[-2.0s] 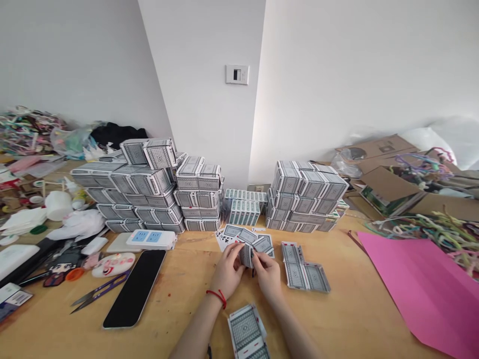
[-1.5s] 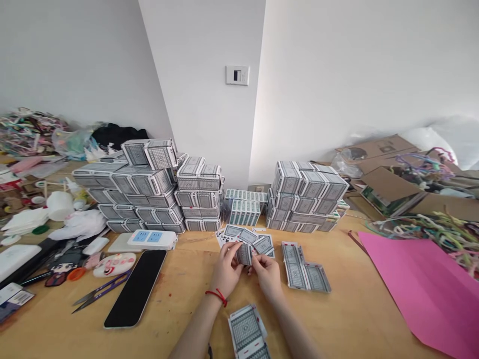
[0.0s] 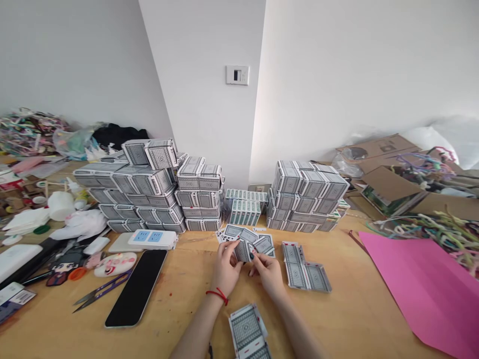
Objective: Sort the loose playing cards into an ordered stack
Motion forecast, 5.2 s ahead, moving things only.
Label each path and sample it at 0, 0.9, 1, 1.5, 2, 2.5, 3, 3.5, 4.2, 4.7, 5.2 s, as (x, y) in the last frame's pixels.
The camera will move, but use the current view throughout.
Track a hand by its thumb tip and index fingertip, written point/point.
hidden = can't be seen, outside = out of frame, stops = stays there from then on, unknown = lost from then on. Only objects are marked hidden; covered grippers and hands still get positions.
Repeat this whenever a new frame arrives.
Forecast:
folded gray-backed playing card: (242, 251) (243, 251) (243, 252) (243, 252) (244, 263) (245, 264) (248, 265) (247, 266) (252, 263) (248, 258) (250, 253)
left hand: (237, 264)/(240, 243) (237, 264)/(240, 243) (237, 264)/(240, 244) (243, 258)/(243, 247) (240, 254)/(243, 260) (240, 254)/(241, 261) (241, 256)/(243, 261) (246, 257)/(243, 266) (251, 262)/(247, 278) (242, 252)/(242, 267) (243, 252)/(244, 263)
right hand: (254, 256)/(248, 259) (250, 260)/(249, 256) (251, 260)/(249, 258) (253, 260)/(250, 258) (247, 266)/(245, 269) (253, 256)/(250, 262) (255, 254)/(251, 262) (254, 255)/(248, 260) (260, 252)/(257, 263) (255, 254)/(253, 261) (253, 254)/(253, 258)

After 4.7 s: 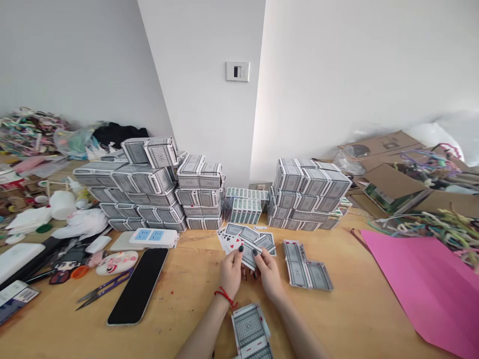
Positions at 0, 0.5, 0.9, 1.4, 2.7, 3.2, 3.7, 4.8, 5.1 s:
folded gray-backed playing card: (249, 256) (251, 251) (245, 257) (249, 265) (251, 264) (248, 257) (261, 243) (264, 230) (264, 230)
red hearts playing card: (236, 243) (236, 243) (236, 243) (236, 243) (236, 243) (236, 243) (241, 245) (260, 241) (257, 243)
black clubs playing card: (228, 239) (228, 239) (228, 239) (228, 239) (228, 239) (228, 239) (228, 239) (238, 243) (237, 245)
left hand: (243, 250)/(243, 265) (244, 250)/(245, 261) (236, 250)/(240, 252) (243, 253)/(242, 267) (248, 258)/(247, 275) (240, 252)/(240, 267) (238, 254)/(235, 240) (246, 257)/(238, 238) (239, 254)/(238, 242)
right hand: (256, 252)/(254, 259) (254, 253)/(254, 256) (252, 253)/(247, 269) (256, 252)/(251, 263) (261, 251)/(263, 272) (250, 257)/(252, 266) (261, 248)/(263, 242) (263, 247)/(266, 253) (259, 251)/(265, 255)

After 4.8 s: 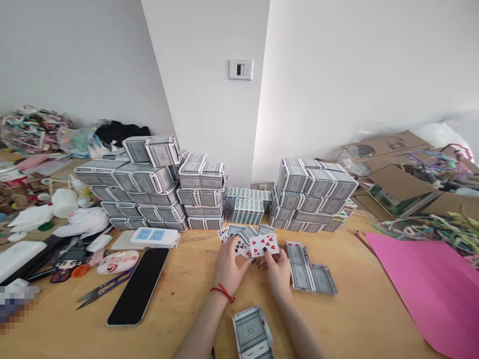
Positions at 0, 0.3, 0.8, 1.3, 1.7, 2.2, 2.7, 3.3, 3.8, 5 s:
red hearts playing card: (263, 244) (261, 246) (259, 248) (263, 248) (255, 249) (248, 244) (249, 248) stops
black clubs playing card: (240, 245) (239, 247) (234, 242) (256, 249) (248, 257) stops
left hand: (248, 259)/(240, 239) (241, 256)/(239, 244) (231, 250)/(232, 246) (251, 264)/(260, 260) (237, 251)/(239, 238) (238, 249)/(239, 247) (243, 255)/(244, 254) (242, 252)/(244, 244) (241, 250)/(241, 256) (239, 252)/(239, 248)
right hand: (266, 249)/(269, 255) (262, 252)/(267, 256) (263, 251)/(266, 249) (266, 249)/(262, 251) (259, 253)/(257, 251) (253, 257)/(252, 254) (262, 252)/(259, 255) (259, 252)/(258, 260) (257, 254)/(255, 260) (257, 253)/(252, 249)

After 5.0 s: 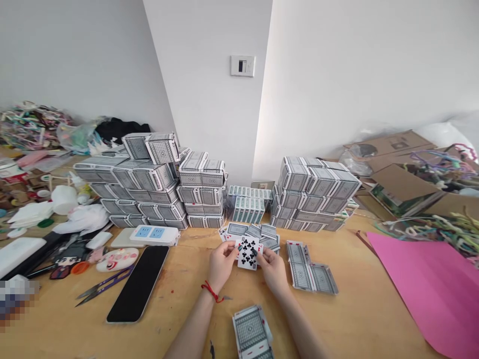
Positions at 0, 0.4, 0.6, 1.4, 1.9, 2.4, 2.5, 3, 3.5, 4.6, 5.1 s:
right hand: (257, 252)/(252, 248) (257, 253)/(253, 249) (257, 253)/(253, 252) (260, 254)/(254, 251) (260, 254)/(254, 250) (259, 255)/(254, 252) (259, 255)/(254, 251) (258, 256)/(253, 252) (258, 256)/(253, 253) (258, 256)/(254, 257) (258, 257)/(255, 258)

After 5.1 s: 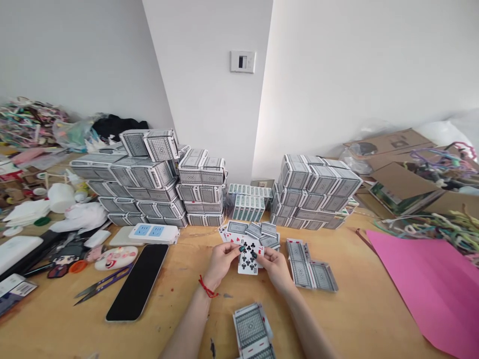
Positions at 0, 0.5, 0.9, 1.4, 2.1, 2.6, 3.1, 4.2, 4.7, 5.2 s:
red hearts playing card: (251, 251) (250, 251) (251, 256) (252, 255) (251, 252) (250, 254) (251, 253) (249, 256) (252, 269) (252, 270)
left hand: (243, 249)/(243, 252) (241, 246)/(239, 255) (240, 246)/(237, 256) (241, 246)/(242, 252) (243, 250)/(244, 251) (243, 249)/(245, 248) (244, 250)/(246, 250) (241, 248)/(243, 251) (247, 255)/(251, 259) (247, 255)/(251, 259)

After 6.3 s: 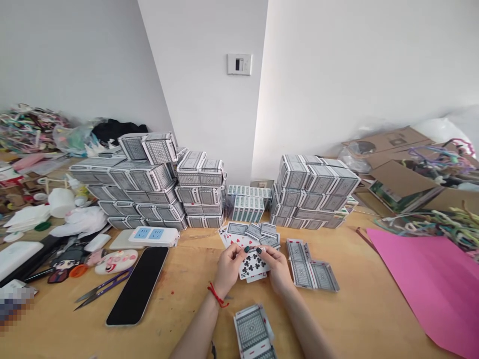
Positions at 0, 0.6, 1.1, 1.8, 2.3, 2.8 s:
red hearts playing card: (256, 273) (256, 271) (259, 273) (244, 251) (249, 251) (250, 252)
black clubs playing card: (252, 264) (253, 259) (255, 262) (248, 247) (248, 251) (247, 254)
left hand: (246, 251)/(240, 260) (246, 254)/(251, 248) (250, 260)/(254, 251) (237, 247)/(236, 235) (240, 249)/(239, 247) (241, 251)/(241, 256)

